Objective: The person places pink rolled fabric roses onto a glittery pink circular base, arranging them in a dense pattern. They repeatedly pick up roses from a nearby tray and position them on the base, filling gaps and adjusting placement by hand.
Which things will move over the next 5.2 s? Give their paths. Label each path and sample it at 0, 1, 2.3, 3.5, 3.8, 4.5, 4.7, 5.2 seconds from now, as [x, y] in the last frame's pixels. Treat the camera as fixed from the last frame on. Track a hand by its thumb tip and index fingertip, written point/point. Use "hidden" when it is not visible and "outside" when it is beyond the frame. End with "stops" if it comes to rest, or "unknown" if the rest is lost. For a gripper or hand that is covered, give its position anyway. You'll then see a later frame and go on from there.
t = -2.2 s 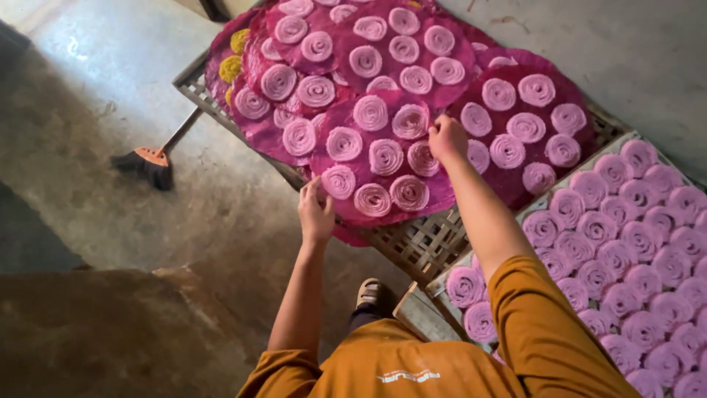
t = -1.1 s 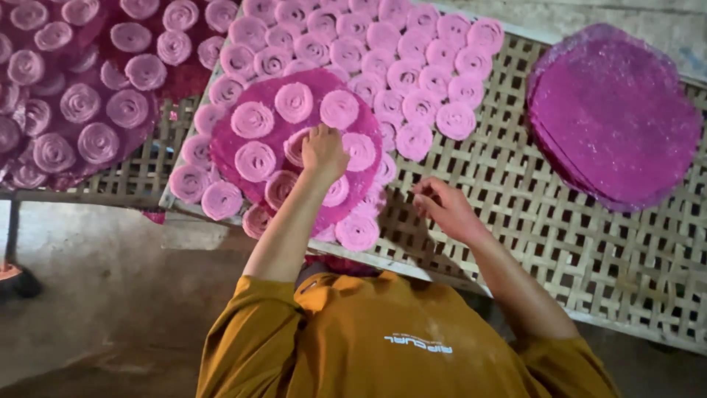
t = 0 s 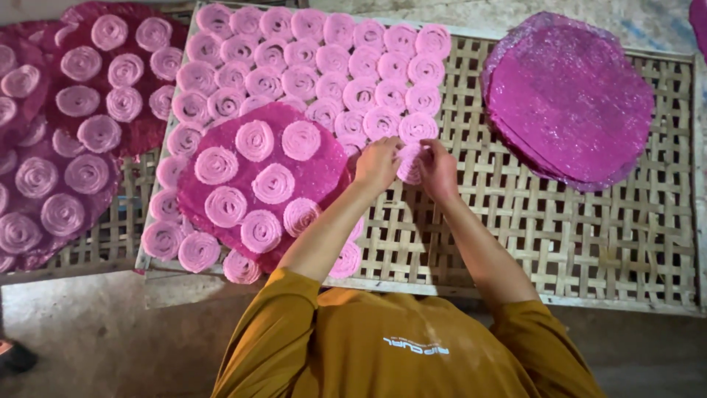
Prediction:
pink rolled rose: [300, 140] [374, 184] [384, 172] stops
pink rolled rose: [302, 217] [302, 217] [302, 217] [349, 219] [377, 212] stops
pink rolled rose: [261, 231] [261, 231] [261, 231] [261, 231] [261, 231] [267, 216] [261, 228] [373, 252]
pink rolled rose: [273, 184] [273, 184] [373, 190] [413, 180] stops
left hand: [401, 159]/[402, 147] [367, 176]/[368, 161] [369, 188]/[364, 164] [343, 217]/[341, 200] [366, 208]/[368, 195] [262, 208]/[266, 192] [265, 223]/[263, 214] [365, 242]/[369, 225]
right hand: [420, 160]/[424, 141] [389, 183]/[388, 173] [398, 183]/[387, 182] [372, 207]/[356, 214] [386, 214]/[385, 202] [383, 215]/[387, 198] [334, 249]/[329, 238] [389, 256]/[383, 246]

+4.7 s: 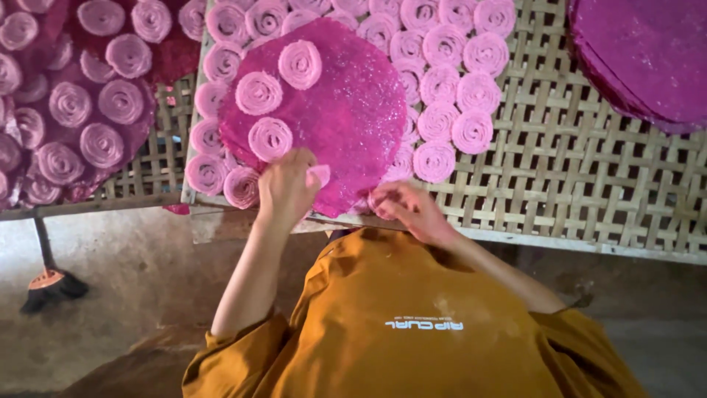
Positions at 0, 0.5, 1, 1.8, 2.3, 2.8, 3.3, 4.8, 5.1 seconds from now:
pink rolled rose: [258, 93] [258, 93] [258, 93] [258, 93] [258, 93] [258, 93] [258, 93] [473, 188] [471, 192]
pink rolled rose: [299, 64] [299, 64] [299, 64] [299, 64] [306, 68] [453, 158] [470, 158] hidden hidden
pink rolled rose: [315, 177] [425, 204] [428, 196] stops
left hand: [313, 173]/[310, 163] [417, 194]/[421, 176] [419, 190]/[424, 172] [344, 141]/[343, 125] [298, 69]/[288, 54] [444, 148]/[443, 123] [461, 157]/[466, 138] [466, 192]/[472, 171] [469, 192]/[474, 172]
right hand: [386, 201]/[378, 189] [435, 209]/[429, 199] [437, 207]/[435, 191] [427, 199]/[429, 190] [422, 191]/[422, 183] [471, 153]/[460, 146] [476, 162]/[485, 145] [481, 201]/[484, 181] [484, 199]/[487, 180]

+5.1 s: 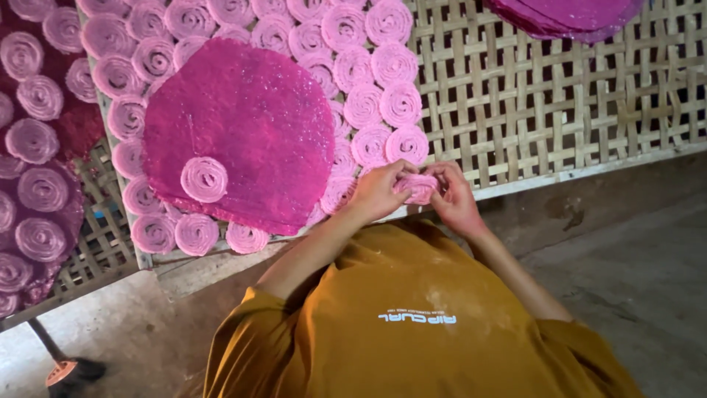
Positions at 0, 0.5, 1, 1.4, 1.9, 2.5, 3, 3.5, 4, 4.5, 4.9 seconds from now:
glittery pink round sheet: [239, 134] [239, 134] [239, 134] [239, 134] [239, 134] [239, 134] [239, 134] [239, 134] [247, 153] [254, 154] [428, 5]
pink rolled rose: [416, 188] [413, 194] [405, 197] [405, 215] stops
pink rolled rose: [204, 179] [204, 179] [204, 179] [204, 179] [193, 172] [277, 166] [440, 6] outside outside stops
left hand: [414, 190]/[414, 168] [410, 185]/[410, 175] [376, 178]/[380, 169] [339, 175]/[338, 166] [191, 178]/[164, 162] [284, 175]/[276, 164] [423, 5]/outside outside [286, 109]/[272, 94] [284, 233]/[268, 219] [290, 250]/[274, 238]
right hand: [432, 192]/[428, 174] [425, 186]/[429, 166] [414, 180]/[416, 173] [401, 171]/[400, 160] [397, 180]/[396, 175] [324, 156]/[306, 173] [447, 7]/[438, 0] outside [409, 10]/outside [304, 86]/[307, 78] outside

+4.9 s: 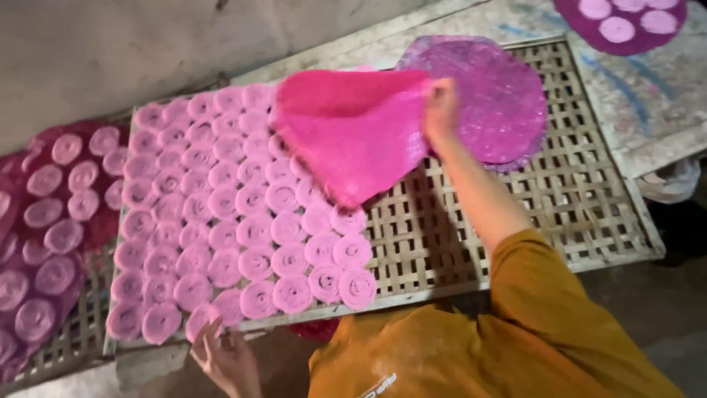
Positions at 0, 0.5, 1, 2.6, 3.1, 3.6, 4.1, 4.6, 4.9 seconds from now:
glittery pink round sheet: [353, 130] [469, 125] [460, 116] hidden hidden hidden hidden hidden hidden
stack of glittery magenta sheets: [481, 102] [481, 102] [470, 113] [620, 99] stops
glittery crimson round sheet: [72, 186] [72, 186] [72, 186] [72, 186] [72, 186] [72, 186] [138, 191] [112, 219] [102, 225]
pink rolled rose: hidden hidden hidden hidden [94, 211] [94, 211] [103, 212] [63, 215] [51, 219]
pink rolled rose: hidden hidden hidden hidden [94, 184] [94, 184] [90, 188] [72, 193] [64, 190]
pink rolled rose: hidden hidden hidden hidden [116, 155] [116, 155] [108, 159] [106, 180] [104, 181]
pink rolled rose: hidden hidden hidden hidden [152, 149] [152, 149] [155, 149] [142, 192] [142, 197]
pink rolled rose: hidden hidden hidden hidden [132, 179] [132, 179] [140, 180] [107, 209] [97, 214]
pink rolled rose: hidden hidden hidden hidden [111, 235] [111, 235] [136, 232] [79, 239] [66, 251]
pink rolled rose: hidden hidden hidden hidden [132, 206] [132, 206] [153, 203] [127, 229] [117, 240]
pink rolled rose: hidden hidden hidden hidden hidden [148, 187] [167, 171] [148, 226] [144, 234]
pink rolled rose: hidden hidden hidden hidden hidden [150, 217] [178, 200] [107, 261] [97, 274]
left hand: [235, 331]/[221, 318] [430, 179]/[404, 159] [427, 163]/[399, 147] [341, 290]/[326, 278] outside [154, 320]/[144, 314] [100, 235]/[85, 238] [70, 257]/[65, 258] [55, 274]/[44, 273]
right hand: [428, 85]/[431, 91] [511, 121]/[549, 110] [502, 114]/[515, 101] unknown

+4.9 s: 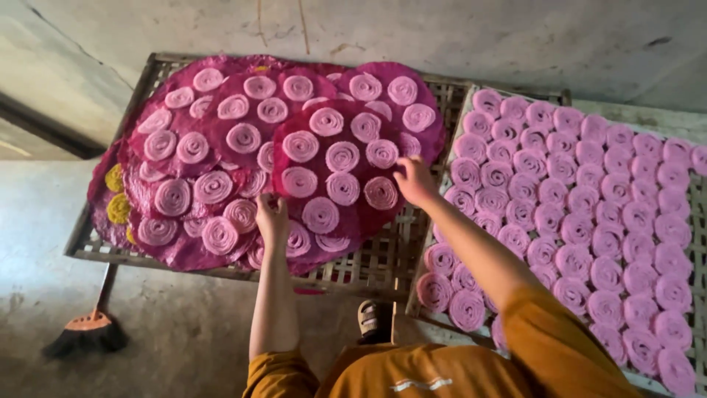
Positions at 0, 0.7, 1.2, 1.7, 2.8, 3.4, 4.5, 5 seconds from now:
glittery crimson round sheet: [337, 168] [330, 167] [550, 196] [582, 234] [582, 234] [582, 234] [582, 234] [667, 216]
pink rolled rose: [300, 145] [341, 131] [588, 148] [636, 190] stops
pink rolled rose: [326, 122] [358, 119] [583, 139] [570, 181] [570, 181] [570, 181] [570, 181] [585, 169]
pink rolled rose: [366, 126] [378, 115] [649, 160] [638, 183] [636, 186] outside outside outside
pink rolled rose: [382, 154] [383, 143] [685, 200] outside outside outside outside outside
pink rolled rose: [342, 156] [350, 163] [616, 193] hidden [703, 216] stops
pink rolled rose: [298, 181] [314, 143] [557, 185] [617, 234] stops
pink rolled rose: [342, 188] [345, 194] [576, 226] [633, 233] stops
pink rolled rose: [381, 193] [387, 190] [651, 256] outside stops
pink rolled rose: [320, 214] [328, 217] [561, 241] [687, 270] stops
left hand: [280, 199]/[270, 194] [276, 172]/[281, 152] [481, 176]/[482, 152] [633, 213]/[638, 198] [588, 183]/[582, 177] [646, 171]/[640, 162] [695, 175]/[695, 160] [581, 172]/[576, 162]
right hand: [394, 172]/[400, 159] [394, 149]/[393, 145] [659, 232]/[664, 219] [675, 245]/[675, 235] [674, 186]/[666, 185] [677, 156]/[687, 144] outside [689, 205]/[688, 193]

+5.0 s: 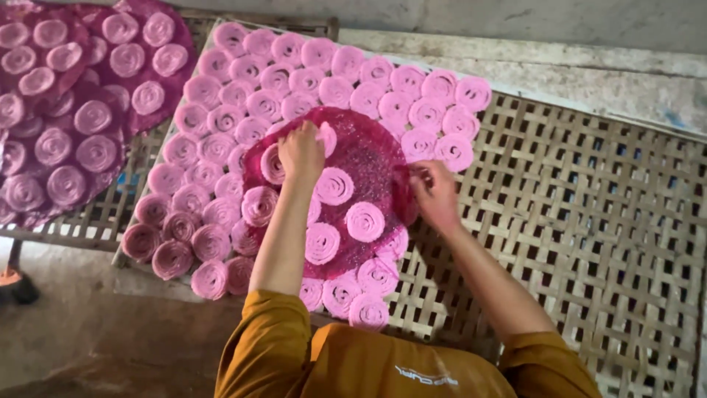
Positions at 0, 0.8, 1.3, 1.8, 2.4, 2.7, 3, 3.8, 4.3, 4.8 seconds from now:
glittery crimson round sheet: [327, 190] [334, 177] stops
pink rolled rose: [321, 139] [440, 191] [445, 176] [443, 162] stops
pink rolled rose: [334, 186] [334, 186] [334, 186] [353, 177] [438, 199] [433, 195] [435, 191] [427, 187] stops
pink rolled rose: [365, 221] [365, 221] [365, 221] [365, 221] [365, 221] [365, 221] [365, 221] [417, 220] [415, 218] [426, 211]
pink rolled rose: [320, 243] [320, 243] [320, 243] [320, 243] [320, 243] [320, 243] [320, 243] [320, 243] [321, 220] [394, 252]
left hand: [323, 143]/[316, 132] [435, 177]/[437, 163] [423, 168]/[425, 153] [351, 181]/[349, 171] [425, 202]/[429, 182] [424, 196]/[424, 171] [366, 198]/[363, 180] [406, 217]/[411, 204] [324, 213]/[330, 197] [392, 243]/[395, 222]
right hand: [413, 178]/[413, 167] [446, 191]/[444, 175] [455, 177]/[467, 159] [404, 195]/[394, 190] [438, 204]/[439, 194] [437, 196]/[443, 181] [445, 193]/[454, 179] [426, 223]/[431, 210] [424, 222]/[432, 205] [408, 251]/[402, 233]

